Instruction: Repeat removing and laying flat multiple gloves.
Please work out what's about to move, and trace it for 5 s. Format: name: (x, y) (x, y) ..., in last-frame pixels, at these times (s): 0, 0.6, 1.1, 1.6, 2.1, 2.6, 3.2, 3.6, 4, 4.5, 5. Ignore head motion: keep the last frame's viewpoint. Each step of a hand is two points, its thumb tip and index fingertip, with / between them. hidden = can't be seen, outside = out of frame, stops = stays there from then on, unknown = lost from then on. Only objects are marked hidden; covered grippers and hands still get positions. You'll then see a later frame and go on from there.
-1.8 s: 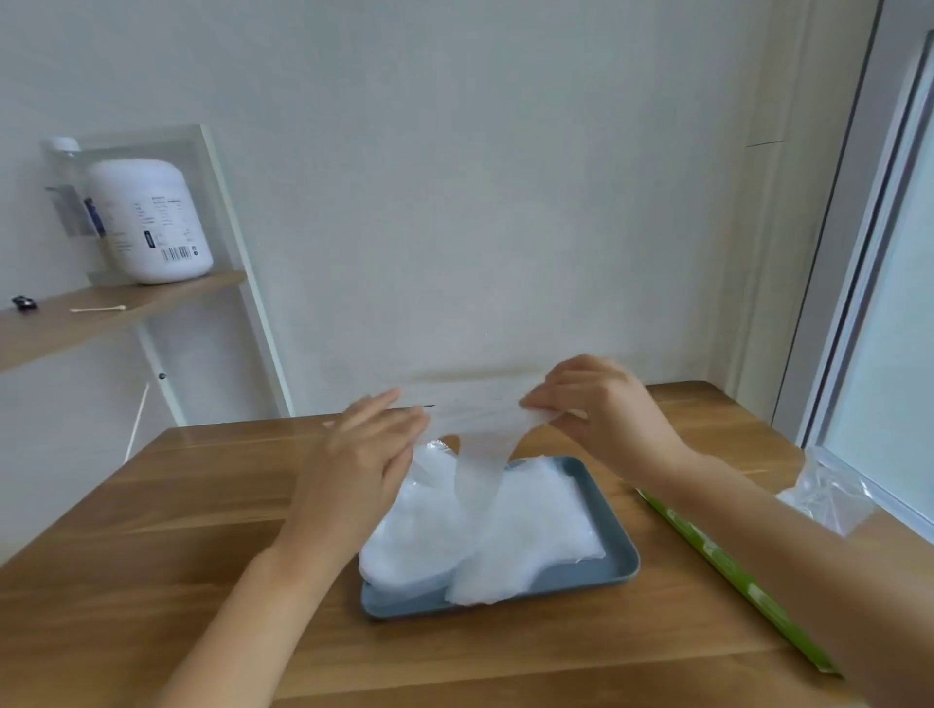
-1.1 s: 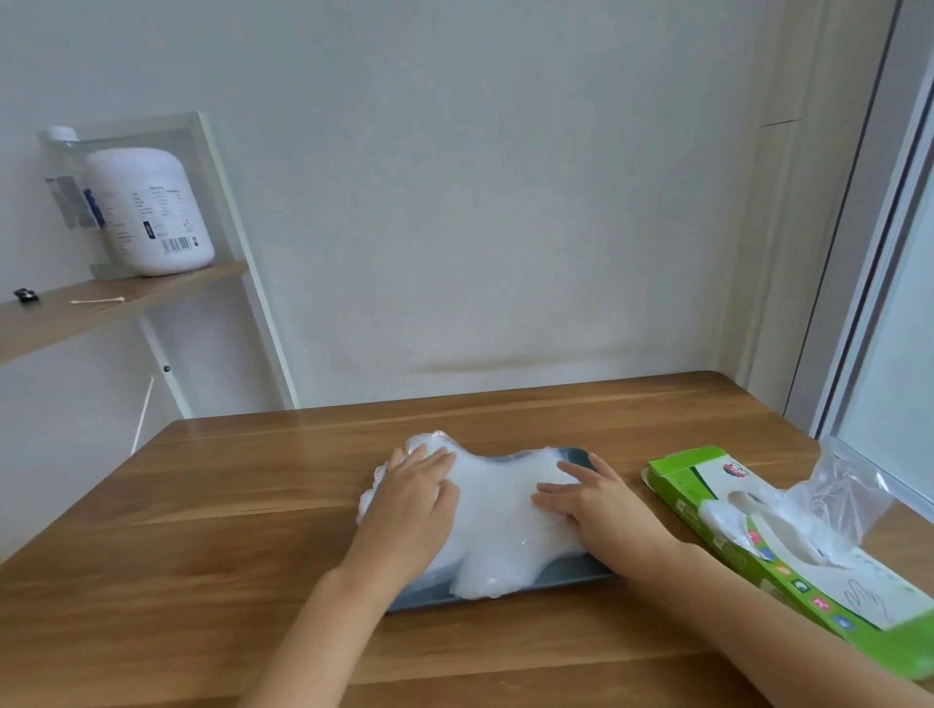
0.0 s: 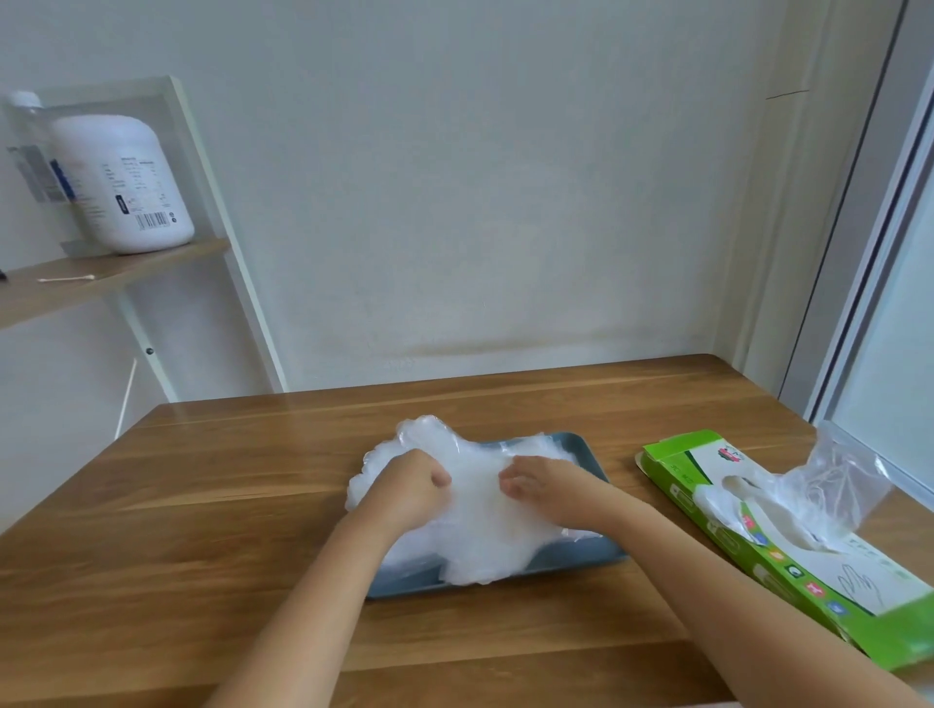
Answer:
clear plastic glove: (479, 499) (477, 496) (503, 511) (503, 511) (503, 511) (503, 511) (503, 511) (503, 511) (503, 511) hidden hidden
clear plastic glove: (835, 485) (835, 485) (835, 485) (835, 485) (873, 494) outside (730, 528) (513, 506) (439, 384) (490, 494) (502, 497)
left hand: (447, 479)/(451, 486) (494, 548)/(441, 468) (509, 479)/(459, 426) (779, 497)/(750, 451) (884, 565)/(750, 463) (703, 470)/(728, 426) (673, 536)/(596, 380) (475, 447)/(470, 454) (395, 351)/(391, 349) (482, 528)/(485, 526) (487, 442)/(493, 458)
right hand: (508, 479)/(503, 471) (499, 527)/(493, 454) (538, 495)/(540, 432) (820, 461)/(896, 419) (871, 449)/(873, 481) outside (693, 429)/(700, 456) (584, 412)/(612, 419) (525, 353)/(511, 349) (554, 458)/(530, 457) (569, 472)/(540, 478)

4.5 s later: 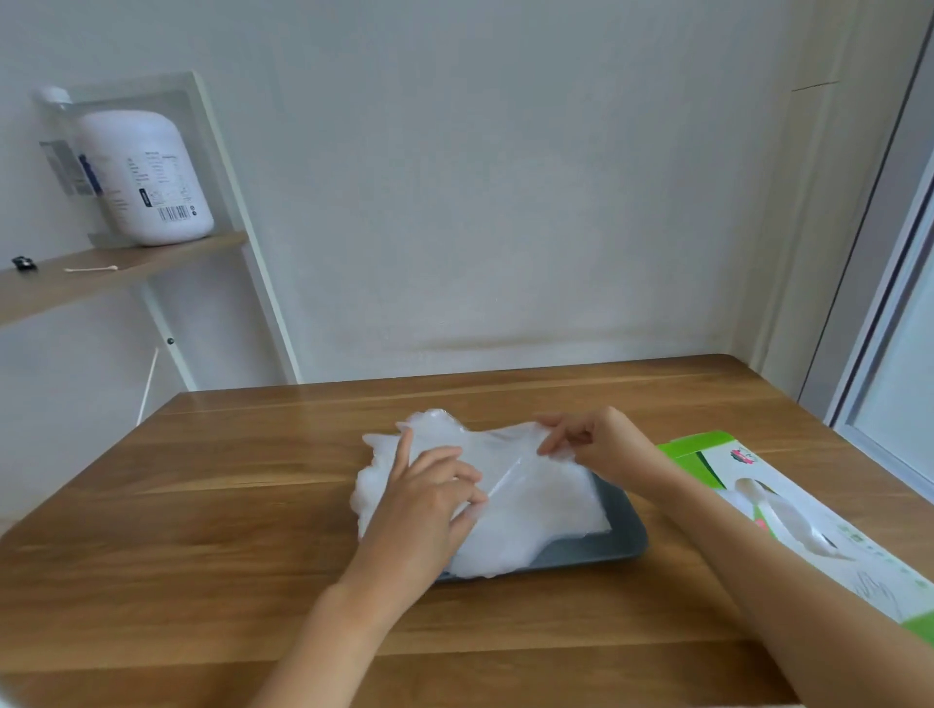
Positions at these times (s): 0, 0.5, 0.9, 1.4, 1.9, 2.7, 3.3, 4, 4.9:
clear plastic glove: (496, 489) (509, 491) (511, 481) (508, 482) (502, 491) (478, 496) stops
clear plastic glove: hidden hidden hidden hidden hidden hidden hidden (744, 506) (804, 482)
left hand: (487, 522)/(490, 520) (494, 437)/(500, 453) (527, 485)/(509, 445) (543, 523)/(499, 452) (509, 506)/(489, 449) (641, 465)/(641, 438) (746, 482)/(725, 456) (773, 499)/(735, 454) (786, 532)/(754, 479)
right hand: (562, 455)/(538, 453) (577, 469)/(547, 474) (560, 481)/(553, 479) (531, 482)/(555, 482) (527, 496)/(519, 458) (694, 492)/(705, 461) (742, 494)/(745, 502) (755, 505)/(758, 501) (803, 462)/(828, 498)

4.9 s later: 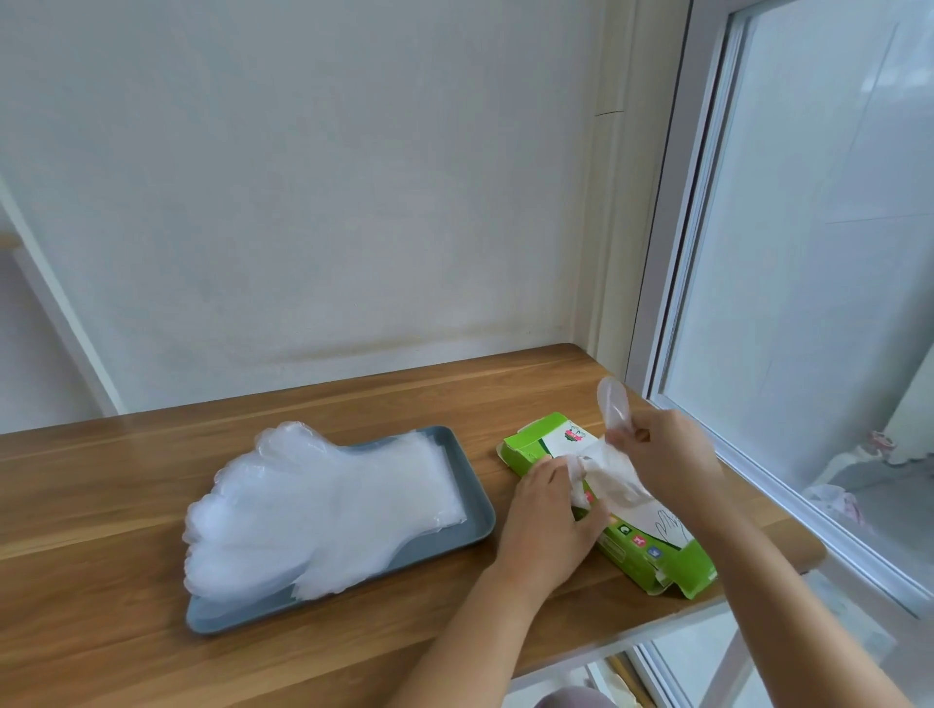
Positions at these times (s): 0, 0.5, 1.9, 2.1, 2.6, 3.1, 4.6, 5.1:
clear plastic glove: (613, 445) (689, 464) (328, 481) (328, 499) (362, 502) (342, 502) (317, 512) (317, 512)
left hand: (603, 490)/(581, 449) (541, 449)/(545, 408) (257, 521)/(270, 499) (226, 506)/(256, 496) (298, 434)/(297, 386) (368, 520)/(338, 464) (549, 462)/(549, 428) (615, 496)/(597, 458)
right hand: (612, 429)/(628, 456) (596, 377)/(594, 393) (389, 478)/(371, 478) (381, 493)/(367, 484) (381, 516)/(385, 501) (334, 494)/(336, 462) (569, 458)/(569, 457) (623, 428)/(633, 446)

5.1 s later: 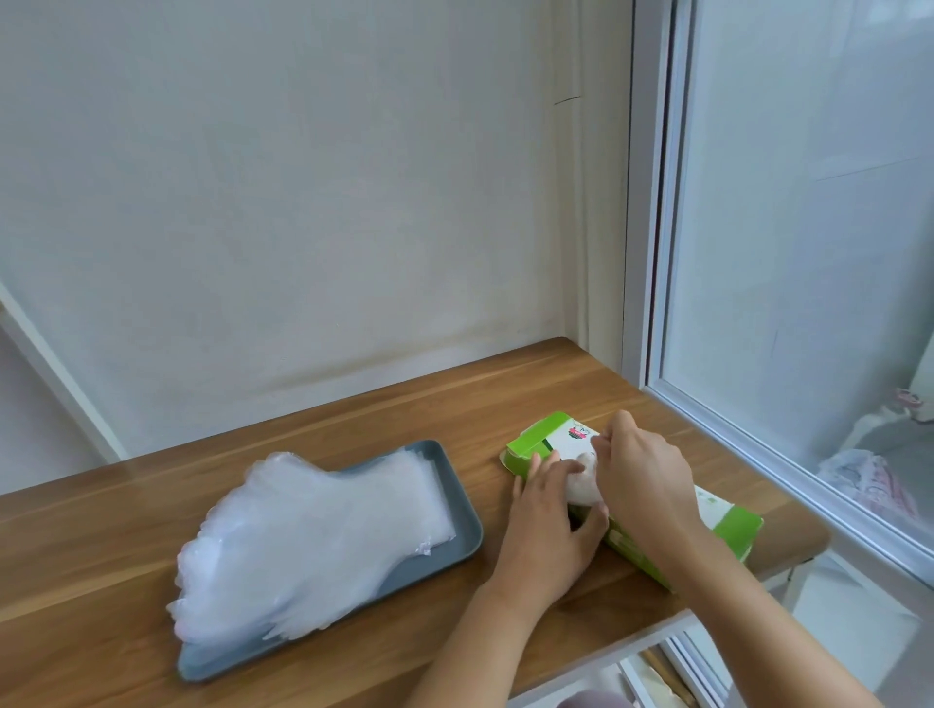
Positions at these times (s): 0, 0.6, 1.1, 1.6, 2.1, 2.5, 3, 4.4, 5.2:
clear plastic glove: (587, 474) (614, 443) (619, 400) (562, 512) (485, 483) (466, 492) (358, 537) (296, 526) (330, 526)
clear plastic glove: hidden hidden (630, 410) (587, 512) (537, 487) (548, 491) (565, 512) stops
left hand: (603, 497)/(584, 458) (628, 511)/(601, 475) (639, 526)/(601, 472) (565, 426)/(532, 398) (455, 413)/(469, 414) (438, 397)/(457, 411) (352, 388)/(369, 438) (278, 564)/(260, 569) (368, 559)/(330, 492)
right hand: (605, 426)/(616, 443) (610, 445)/(631, 455) (617, 322)/(629, 347) (498, 386)/(521, 417) (489, 348)/(492, 415) (494, 376)/(523, 419) (362, 465)/(364, 441) (360, 507)/(361, 507) (415, 520)/(394, 500)

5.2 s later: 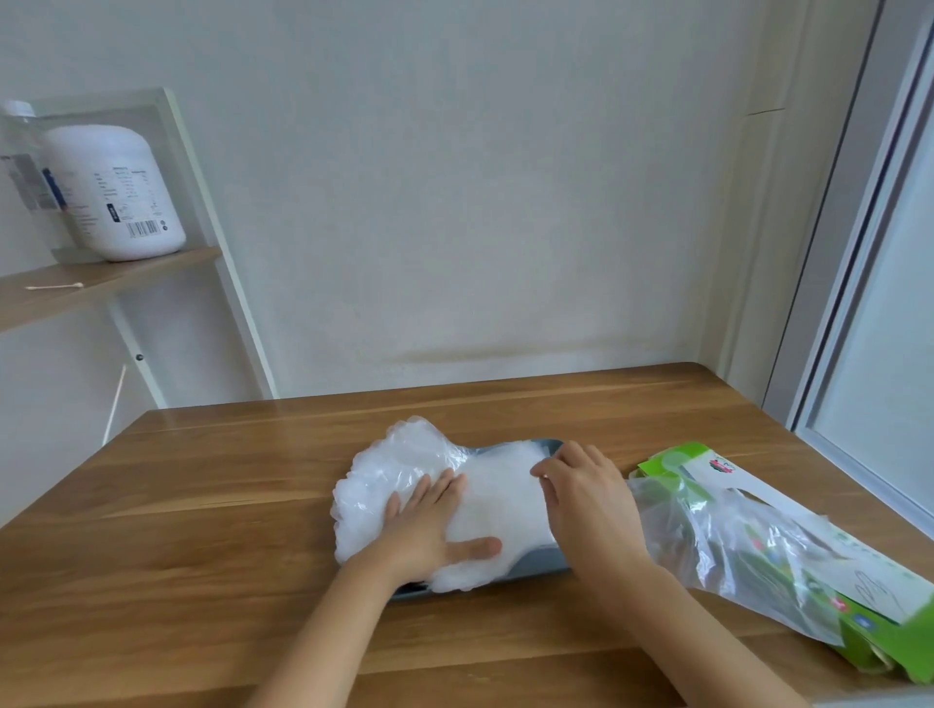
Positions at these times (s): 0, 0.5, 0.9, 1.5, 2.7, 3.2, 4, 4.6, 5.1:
clear plastic glove: (467, 499) (451, 499) (462, 502) (461, 519) hidden hidden hidden hidden hidden
clear plastic glove: (722, 547) (722, 547) (722, 547) (687, 540) (515, 511) (457, 494) (476, 489) (481, 497) (457, 499)
left hand: (497, 539)/(460, 468) (502, 561)/(438, 466) (497, 556)/(437, 470) (663, 588)/(631, 517) (463, 469)/(471, 478) (408, 458)/(392, 470) (509, 518)/(508, 468) (513, 530)/(485, 459) (459, 564)/(432, 472)
right hand: (546, 514)/(531, 490) (462, 495)/(474, 461) (488, 511)/(505, 458) (745, 556)/(690, 475) (556, 427)/(563, 454) (511, 471)/(519, 475) (508, 478)/(511, 459) (519, 428)/(511, 403) (464, 518)/(473, 462)

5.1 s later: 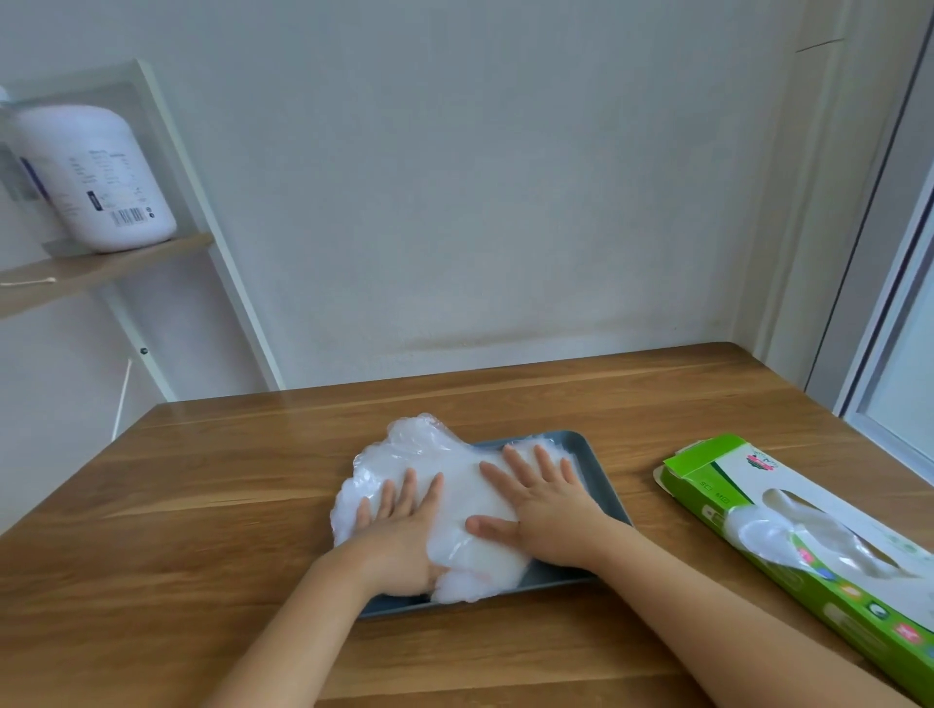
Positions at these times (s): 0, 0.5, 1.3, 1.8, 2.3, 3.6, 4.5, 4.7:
clear plastic glove: (460, 504) (470, 530) stops
clear plastic glove: hidden hidden hidden (788, 532) (777, 530) (847, 519) (917, 520) (815, 554)
left hand: (466, 570)/(437, 469) (532, 493)/(484, 423) (760, 513)/(765, 486) (768, 523)/(782, 523) (817, 551)/(780, 507) (842, 588)/(815, 550) (784, 498)/(685, 395) (795, 485)/(765, 450)
right hand: (470, 522)/(481, 457) (536, 463)/(533, 445) (791, 531)/(777, 538) (779, 529)/(795, 546) (774, 520)/(789, 523) (822, 427)/(858, 476) (774, 382)/(831, 411) (676, 433)/(732, 444)

